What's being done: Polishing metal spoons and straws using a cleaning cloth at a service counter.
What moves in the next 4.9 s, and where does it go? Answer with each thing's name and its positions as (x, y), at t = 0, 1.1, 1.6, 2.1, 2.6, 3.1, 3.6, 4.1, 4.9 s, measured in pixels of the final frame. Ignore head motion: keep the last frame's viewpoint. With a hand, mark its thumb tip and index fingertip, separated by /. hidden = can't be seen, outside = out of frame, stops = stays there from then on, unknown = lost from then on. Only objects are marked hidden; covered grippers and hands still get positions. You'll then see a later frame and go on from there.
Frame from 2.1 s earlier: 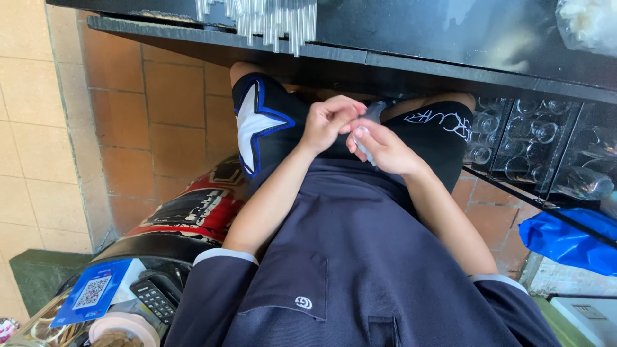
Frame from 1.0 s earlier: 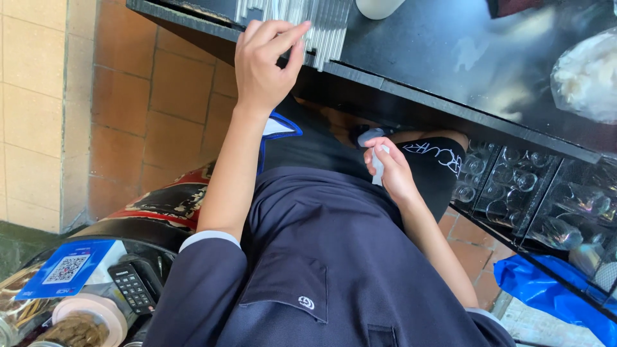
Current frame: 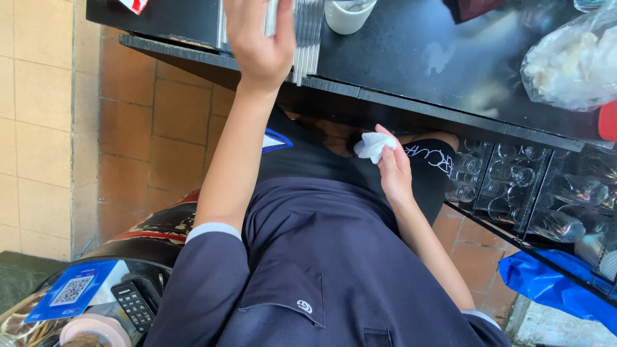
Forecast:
white cleaning cloth: (374, 146) (371, 141) (370, 143) (384, 144) (410, 136) (401, 135) (381, 140) (410, 132) (356, 155)
small metal spoon: hidden (344, 148) (358, 147) (373, 146) (388, 145) (381, 148) (390, 134) (387, 144) (357, 135)
left hand: outside (347, 128)/(348, 112) (366, 156)/(366, 125) (366, 153)/(369, 158) (370, 154)/(373, 159) (369, 152)/(368, 162) (365, 151)/(365, 158) (369, 154)/(365, 161) (357, 136)/(362, 128)
right hand: (386, 144)/(376, 127) (384, 143)/(383, 135) (371, 147)/(363, 141) (390, 138)/(377, 136) (406, 135)/(398, 129) (401, 133)/(388, 127) (383, 138)/(372, 138) (404, 131)/(404, 124) (358, 159)/(350, 160)

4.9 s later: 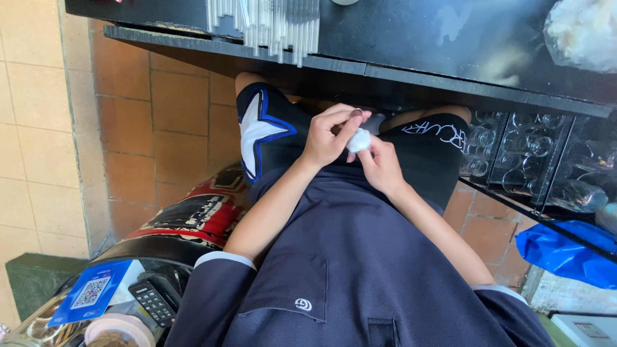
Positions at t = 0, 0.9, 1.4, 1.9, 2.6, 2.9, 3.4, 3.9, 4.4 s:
white cleaning cloth: (359, 141) (377, 134) (383, 135) (382, 134) (378, 137) (376, 139) (372, 134) (374, 125) (389, 104)
small metal spoon: (356, 121) (308, 50) outside stops
perforated metal spoon straw: hidden hidden hidden hidden outside outside outside (376, 64) (379, 120)
left hand: (357, 121)/(362, 112) outside/(271, 4) outside outside (473, 119)/(461, 85) outside outside (325, 72)/(329, 77) (351, 126)/(352, 132)
right hand: (360, 145)/(353, 146) (374, 137)/(368, 127) (382, 136)/(385, 124) (380, 133)/(383, 123) (392, 130)/(385, 124) (385, 133)/(374, 132) (380, 133)/(369, 134) (384, 131)/(390, 118) (413, 131)/(399, 97)

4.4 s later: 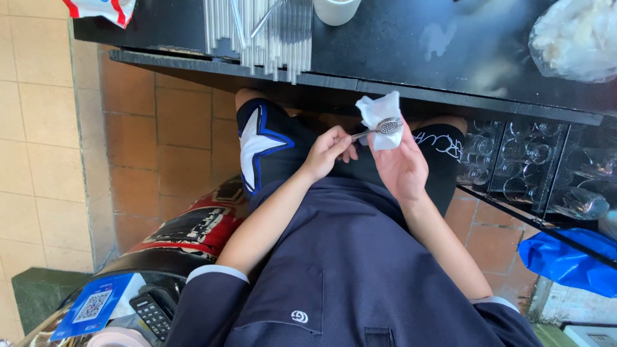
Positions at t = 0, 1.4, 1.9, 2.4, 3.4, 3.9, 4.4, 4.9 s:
white cleaning cloth: (381, 116) (370, 130) (369, 152) (352, 176) (354, 172) (385, 126) (377, 132) (406, 126)
perforated metal spoon straw: (371, 131) (377, 132) (391, 129) (346, 149) (345, 131) (348, 129) (362, 137) (376, 145)
left hand: (347, 136)/(348, 142) (360, 147)/(365, 156) (349, 141)/(359, 138) (341, 134)/(345, 136) (330, 121)/(328, 108) (348, 136)/(352, 133) (366, 155)/(366, 149) (373, 152)/(372, 149)
right hand: (405, 141)/(390, 108) (420, 138)/(397, 123) (384, 140)/(379, 137) (352, 159)/(344, 169) (357, 156)/(356, 166) (412, 123)/(391, 115) (376, 133)/(373, 131) (401, 126)/(403, 122)

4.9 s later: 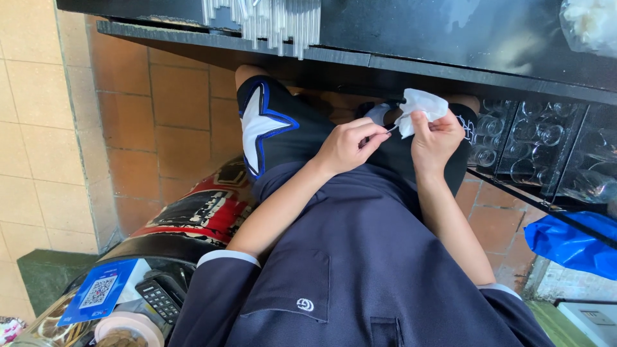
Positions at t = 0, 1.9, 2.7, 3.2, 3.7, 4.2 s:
white cleaning cloth: (420, 109) (433, 110) (371, 154) (375, 149) (414, 109) (520, 82)
metal fork: hidden hidden (376, 124) (382, 123) (408, 137) (375, 63)
right hand: (415, 109)/(417, 105) (462, 111)/(439, 100) (380, 143)/(368, 146) (384, 133)/(371, 133) (428, 105)/(414, 102) (557, 79)/(533, 68)

